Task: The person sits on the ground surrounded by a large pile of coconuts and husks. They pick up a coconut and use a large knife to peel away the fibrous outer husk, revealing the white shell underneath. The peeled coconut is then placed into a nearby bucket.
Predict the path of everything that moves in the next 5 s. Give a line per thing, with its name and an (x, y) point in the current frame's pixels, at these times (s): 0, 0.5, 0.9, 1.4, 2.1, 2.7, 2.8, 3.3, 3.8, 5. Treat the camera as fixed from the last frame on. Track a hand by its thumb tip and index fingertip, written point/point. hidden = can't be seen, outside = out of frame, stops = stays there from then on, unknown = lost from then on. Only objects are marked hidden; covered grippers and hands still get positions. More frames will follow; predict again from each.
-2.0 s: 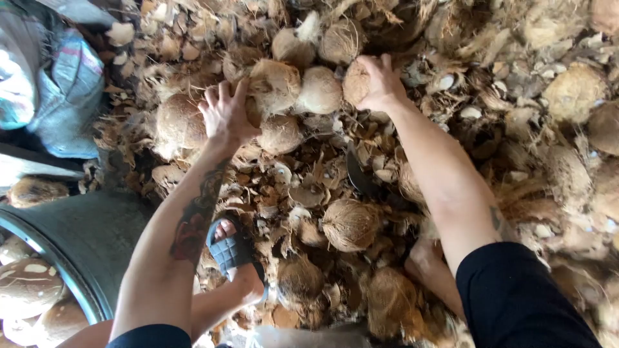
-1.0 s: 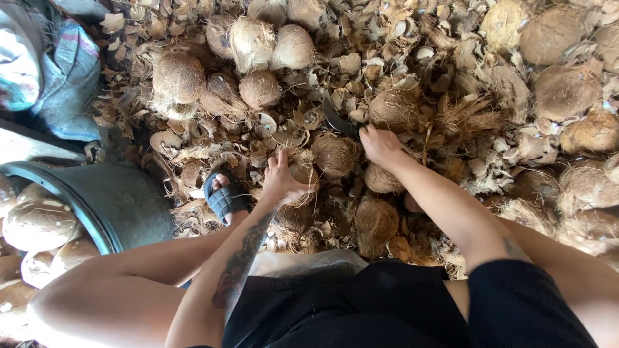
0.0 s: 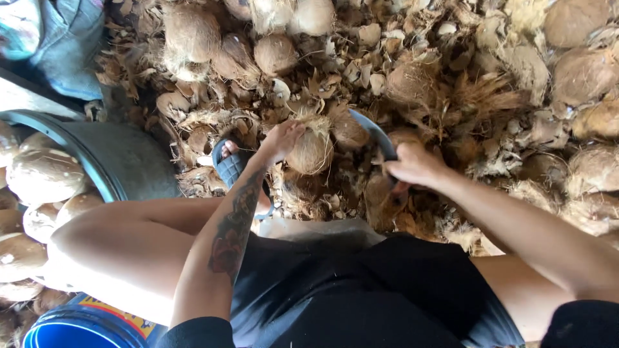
large curved knife: (375, 135) (348, 149) (333, 158) (333, 147) hidden hidden hidden hidden hidden hidden
pale fibrous coconut: (272, 12) (272, 12) (272, 12) outside (298, 29) (371, 83) stops
smooth round tan coconut: (313, 14) (313, 14) (313, 14) (313, 14) (345, 18) (388, 117) (388, 120) (394, 117) stops
coconut with pale tuft: outside outside outside outside outside outside outside outside outside (400, 155)
brown fibrous coconut: outside outside outside outside outside outside outside outside (341, 3) (437, 138)
left hand: (312, 127)/(306, 126) (300, 129)/(298, 128) (282, 116)/(280, 116) (273, 25)/outside (307, 56)/(289, 10) (359, 106)/(362, 86) (350, 94)/(349, 85) (288, 9)/outside (308, 9)/outside (383, 181)/(395, 142)
right hand: (382, 172)/(394, 178) (337, 177)/(348, 190) (329, 180)/(343, 190) (337, 46)/(339, 32) (343, 46)/outside (377, 137)/(389, 103) (383, 123)/(387, 110) outside (335, 10)/outside (441, 164)/(449, 121)

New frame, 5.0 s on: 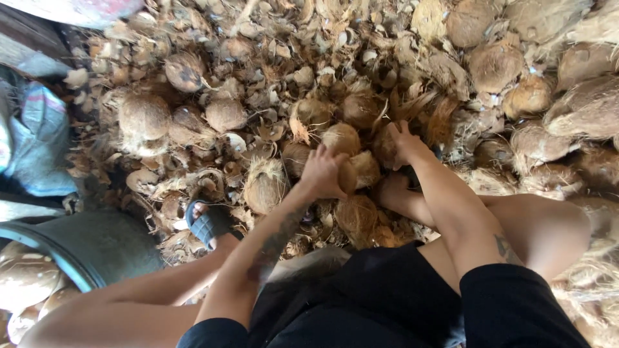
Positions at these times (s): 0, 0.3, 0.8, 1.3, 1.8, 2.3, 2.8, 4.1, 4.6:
coconut with pale tuft: (353, 174) (356, 170) (334, 191) stops
small round brown coconut: (225, 113) (225, 113) (225, 113) (220, 117) (257, 109) (259, 115) (259, 115) hidden hidden
large round brown coconut: (145, 116) (145, 116) (138, 115) (157, 124) (224, 152) stops
dark reddish-brown coconut: (189, 124) (189, 124) (189, 124) (189, 124) (189, 124) (193, 129) (194, 130) (247, 157) (247, 157)
mottled brown coconut: (185, 72) (185, 72) (185, 72) (185, 72) (185, 72) (178, 75) (204, 81) hidden hidden
oblong hairy coconut: (143, 100) (143, 100) (143, 100) (143, 100) (143, 100) (143, 100) (143, 100) (139, 106) (190, 119)
light tan tufted coconut: hidden hidden hidden hidden (137, 137) (137, 137) (137, 137) (141, 139) (164, 149)
left hand: (345, 202)/(345, 163) (347, 195)/(343, 169) (182, 123)/(144, 107) (183, 129)/(139, 107) (225, 149)/(209, 138) (207, 136)/(174, 123) (212, 144)/(177, 129) (171, 153)/(131, 132) (184, 167)/(151, 140)
right hand: (396, 171)/(391, 131) (392, 164)/(387, 127) (227, 115)/(226, 95) (204, 103)/(210, 96) (256, 119)/(255, 89) (181, 89)/(163, 54) (206, 102)/(193, 66) (167, 116)/(134, 82) (201, 128)/(177, 106)

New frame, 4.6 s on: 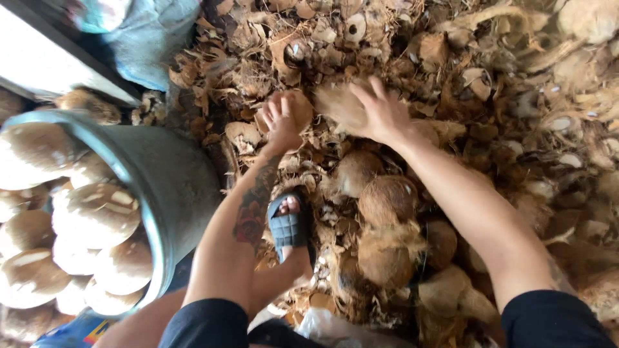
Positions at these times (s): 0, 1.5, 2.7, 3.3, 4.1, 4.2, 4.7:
large curved knife: hidden (435, 317) (478, 320) outside outside outside outside
oblong hairy coconut: (343, 106) (366, 123) stops
light tan tufted coconut: (288, 111) (323, 200) (328, 210) (362, 261) (333, 277) (332, 267) (340, 275)
left hand: (296, 143)/(281, 93) (322, 227)/(323, 198) (330, 235)/(319, 190) (332, 249)/(356, 231) (334, 267)/(330, 236) (331, 261)/(321, 227) (340, 272)/(327, 233)
right hand: (350, 125)/(344, 88) (388, 272)/(390, 272) (416, 276)/(409, 283) (422, 335)/(432, 335) (372, 347)/(370, 329) outside (380, 336)/(378, 312)

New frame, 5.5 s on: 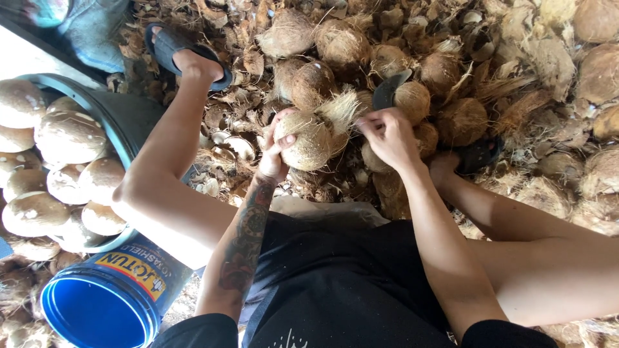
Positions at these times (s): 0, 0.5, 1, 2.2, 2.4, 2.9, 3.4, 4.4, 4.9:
large curved knife: (386, 97) (386, 97) (386, 97) (386, 97) (386, 97) (386, 97) (388, 108) (325, 151) (316, 154)
light tan tufted coconut: (305, 140) (329, 146) (320, 155) (313, 158) (310, 164) (296, 141) (299, 141) (304, 137) (298, 140)
left hand: (295, 137)/(295, 108) (342, 168)/(334, 122) (330, 174)/(311, 111) (315, 178)/(307, 130) (300, 178)/(303, 130) (289, 146)/(288, 119) (294, 134)/(284, 115) (284, 120)/(282, 114) (280, 126)/(270, 125)
right hand: (364, 121)/(372, 133) (334, 138)/(345, 138) (325, 139)/(337, 140) (338, 137)/(343, 139) (412, 111)/(415, 106) (469, 132)/(516, 105) (380, 133)/(403, 132) (341, 216)/(347, 217) (340, 216)/(347, 223)

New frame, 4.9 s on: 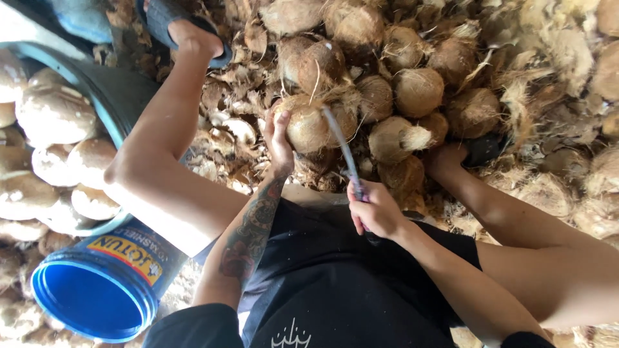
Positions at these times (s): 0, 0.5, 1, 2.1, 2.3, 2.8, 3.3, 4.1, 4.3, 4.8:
large curved knife: (344, 150) (336, 157) (338, 161) (342, 163) (364, 149) (383, 163) (496, 286) (371, 169) (379, 134) (365, 160)
left hand: (286, 110)/(273, 107) (295, 110)/(283, 95) (292, 113)/(281, 101) (303, 123)/(293, 96) (306, 123)/(294, 96) (304, 119)/(288, 94) (296, 111)/(300, 98) (303, 101)/(301, 97) (300, 107)/(290, 99) (308, 107)/(299, 92)
right hand: (348, 209)/(356, 216) (346, 209)/(352, 215) (349, 207)/(356, 214) (352, 203)/(360, 209) (349, 218)/(357, 231) (369, 195)/(369, 201) (374, 226)/(380, 237) (365, 206)/(367, 209) (371, 207)/(374, 210) (364, 207)/(368, 212)

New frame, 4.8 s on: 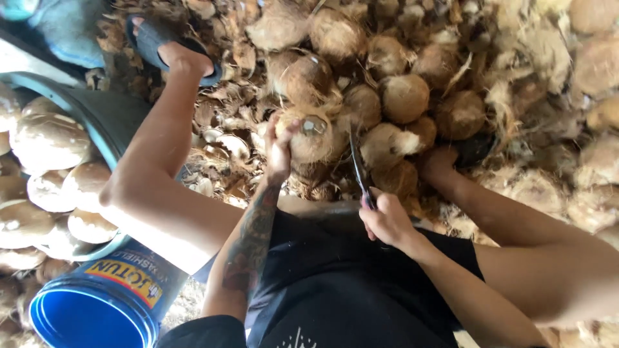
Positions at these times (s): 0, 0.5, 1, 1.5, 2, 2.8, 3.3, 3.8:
large curved knife: (357, 166) (343, 166) (358, 176) (455, 282) (464, 230) (336, 173) (477, 199) (331, 162)
left hand: (299, 117)/(290, 103) (300, 115)/(282, 106) (296, 112)/(281, 107) (295, 112)/(288, 108) (295, 113)/(287, 109) (293, 121)/(287, 117) (296, 123)/(286, 114) (294, 115)/(277, 116)
right hand: (359, 212)/(364, 218) (352, 216)/(356, 217) (352, 209)/(353, 216) (355, 221)/(364, 228) (356, 213)/(356, 204) (357, 209)/(371, 225) (376, 245)/(383, 257) (341, 211)/(346, 215)

